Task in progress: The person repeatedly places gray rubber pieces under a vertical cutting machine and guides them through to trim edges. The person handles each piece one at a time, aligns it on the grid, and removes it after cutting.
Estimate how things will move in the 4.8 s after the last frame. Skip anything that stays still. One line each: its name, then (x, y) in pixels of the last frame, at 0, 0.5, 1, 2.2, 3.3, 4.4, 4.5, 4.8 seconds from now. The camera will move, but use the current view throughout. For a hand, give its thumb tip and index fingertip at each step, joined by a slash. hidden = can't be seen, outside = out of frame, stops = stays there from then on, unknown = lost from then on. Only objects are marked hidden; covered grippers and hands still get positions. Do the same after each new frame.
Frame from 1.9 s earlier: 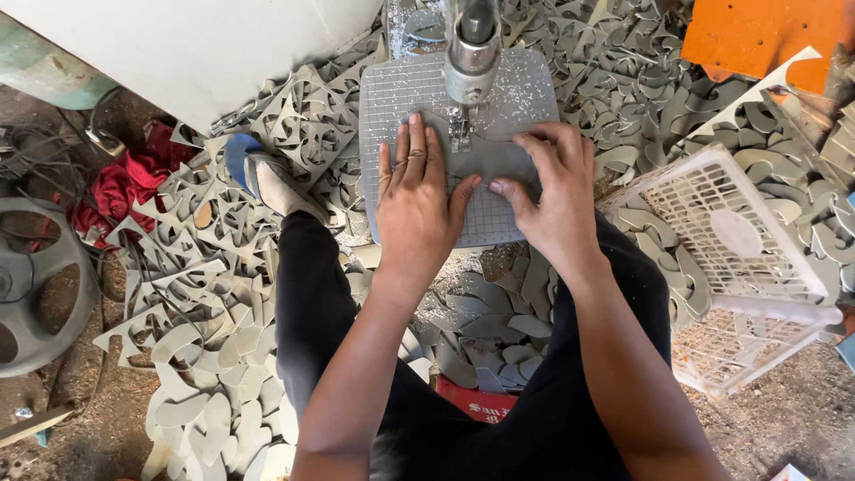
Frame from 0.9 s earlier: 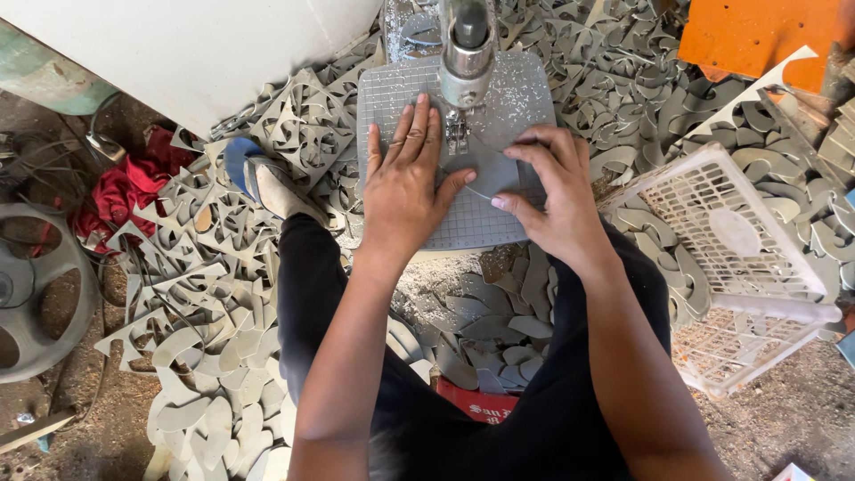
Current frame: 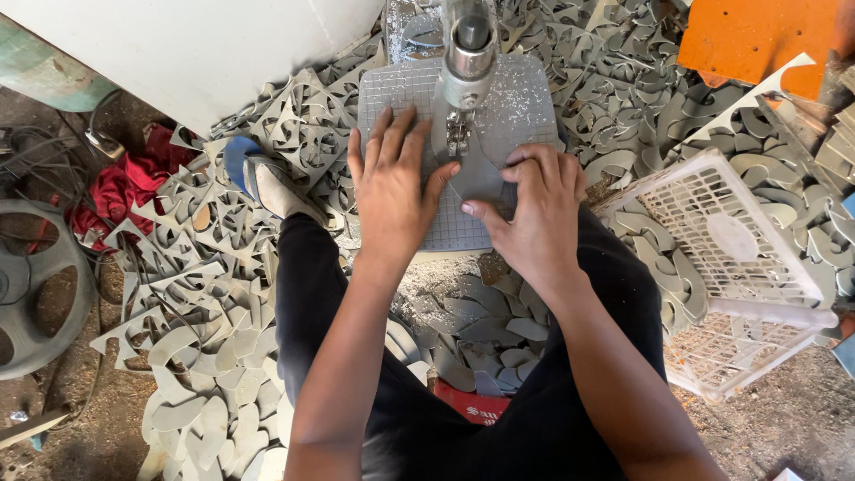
curved gray rubber piece: (477, 175) (478, 178) (474, 172) (466, 165) (468, 163) (474, 143) stops
left hand: (459, 170)/(425, 121) (469, 187)/(437, 137) (459, 183)/(439, 132) (447, 173)/(435, 151) (451, 190)/(443, 153) (449, 172)/(436, 152) stops
right hand: (467, 211)/(507, 181) (475, 213)/(505, 177) (462, 209)/(498, 162) (441, 196)/(504, 118) (470, 187)/(495, 124) (485, 172)/(497, 122) stops

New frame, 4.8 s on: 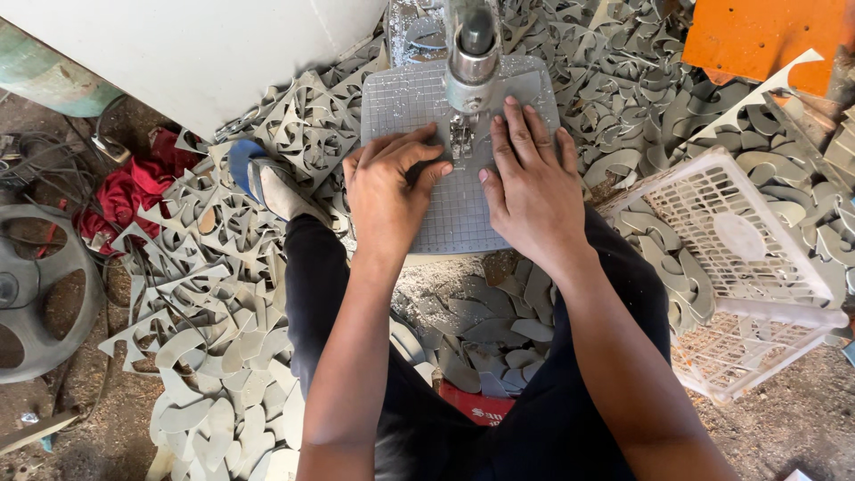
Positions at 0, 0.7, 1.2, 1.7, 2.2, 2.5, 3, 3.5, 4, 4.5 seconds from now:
curved gray rubber piece: (478, 142) (481, 133) (488, 119) (490, 102) (429, 103) (413, 122) (403, 190) (565, 261) hidden hidden
left hand: (452, 170)/(438, 151) (448, 161)/(439, 143) (448, 153)/(438, 134) (440, 130)/(435, 114) (414, 143)/(408, 132) (420, 176)/(397, 152) (449, 274)/(445, 255) (450, 323)/(475, 298) (480, 335)/(480, 326) (440, 289)/(437, 269)
right hand: (489, 171)/(501, 122) (490, 168)/(503, 120) (489, 169)/(506, 122) (487, 165)/(502, 111) (517, 163)/(526, 145) (502, 173)/(500, 139) (470, 269)/(457, 230) (592, 297)/(586, 273) (580, 169)/(586, 146) (562, 169)/(564, 146)

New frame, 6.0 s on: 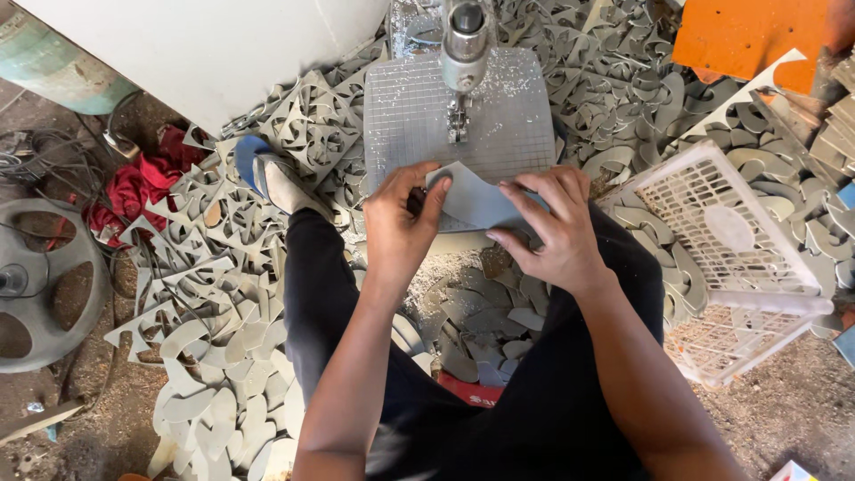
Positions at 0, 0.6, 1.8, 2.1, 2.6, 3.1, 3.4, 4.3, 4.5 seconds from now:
curved gray rubber piece: (478, 200) (482, 196) (473, 171) (473, 169) (472, 168) (470, 164) (469, 162) stops
left hand: (448, 180)/(436, 166) (478, 218)/(438, 160) (465, 194)/(441, 159) (463, 192)/(442, 157) (464, 191)/(443, 156) (477, 195)/(439, 152) (472, 187)/(436, 145) (470, 177)/(433, 131) (468, 175)/(434, 127)
right hand: (492, 235)/(505, 190) (501, 231)/(508, 200) (498, 200)/(501, 179) (497, 199)/(501, 177) (494, 197)/(499, 176) (494, 192)/(499, 178) (489, 191)/(498, 182) (478, 192)/(492, 182) (474, 189)/(488, 183)

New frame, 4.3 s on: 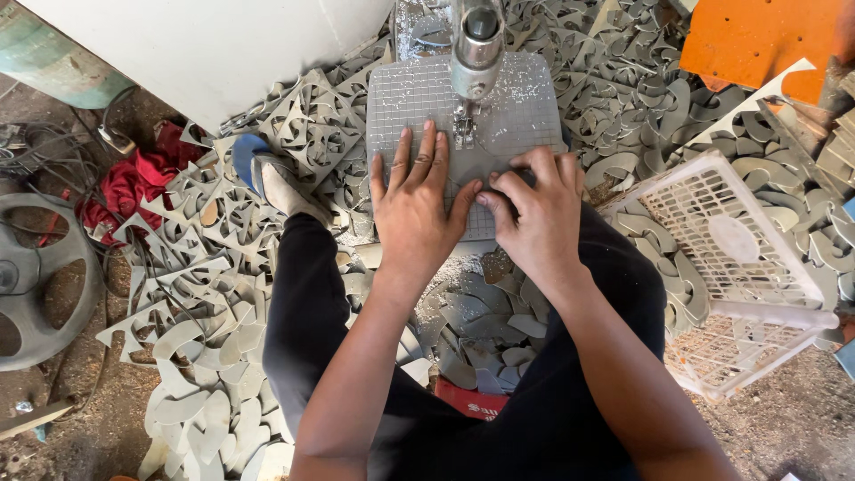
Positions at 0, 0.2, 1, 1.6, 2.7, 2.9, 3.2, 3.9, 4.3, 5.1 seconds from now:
left hand: (474, 183)/(437, 135) (472, 181)/(438, 132) (469, 177)/(442, 121) (466, 169)/(445, 107) (469, 190)/(438, 147) (470, 189)/(438, 145) (465, 183)/(438, 140) (456, 170)/(441, 123) (455, 166)/(443, 117) (444, 153)/(437, 120)
right hand: (482, 198)/(496, 188) (478, 195)/(493, 189) (469, 192)/(487, 184) (499, 210)/(523, 189) (487, 203)/(513, 191) (484, 202)/(510, 191) (478, 199)/(504, 191) (473, 224)/(499, 185) (466, 222)/(507, 131) (438, 210)/(505, 124)

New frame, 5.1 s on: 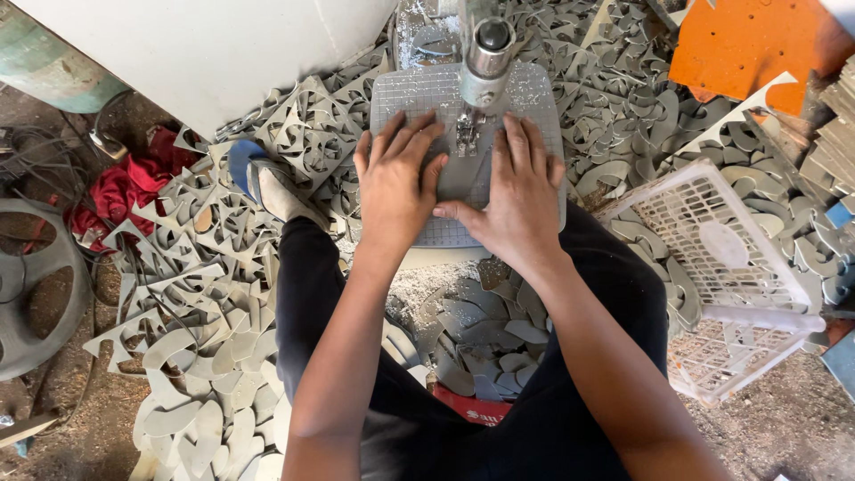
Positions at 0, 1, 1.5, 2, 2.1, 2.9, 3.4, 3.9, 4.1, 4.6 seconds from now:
curved gray rubber piece: (464, 171) (470, 160) (478, 146) (488, 138) (488, 137) (497, 134) (428, 93) (366, 128) (398, 194) (725, 268)
left hand: (444, 160)/(438, 128) (459, 187)/(442, 139) (449, 177)/(439, 135) (444, 164)/(436, 128) (443, 161)/(435, 126) (441, 143)/(427, 109) (430, 133)/(401, 111) (364, 169)/(356, 182) (415, 259)/(422, 263) (498, 294)/(502, 293)
right hand: (438, 216)/(504, 132) (482, 204)/(506, 148) (486, 207)/(506, 154) (490, 209)/(505, 162) (491, 210)/(505, 166) (482, 214)/(501, 171) (522, 189)/(537, 171) (508, 213)/(505, 201) (467, 271)/(461, 245) (737, 310)/(753, 311)

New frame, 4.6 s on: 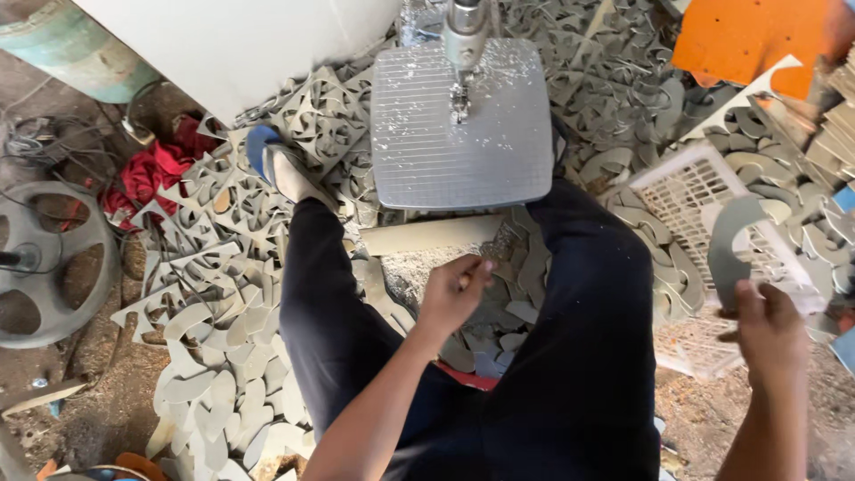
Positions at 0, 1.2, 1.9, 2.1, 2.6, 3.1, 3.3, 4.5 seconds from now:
curved gray rubber piece: hidden (490, 292) (484, 184) (514, 179) (511, 167) (483, 176) (478, 172) (483, 169)
left hand: (495, 266)/(500, 266) (482, 285)/(466, 294) (429, 186)/(431, 178) (431, 182)/(428, 168) (499, 223)/(478, 180) (449, 187)/(443, 168) (473, 195)/(442, 158) (472, 191)/(434, 146)
right hand: (735, 289)/(752, 291) (481, 262)/(488, 240) (517, 172)/(514, 167) (558, 171)/(557, 151) (512, 205)/(515, 178) (508, 202)/(522, 169) (506, 205)/(515, 173) (510, 205)/(516, 163)

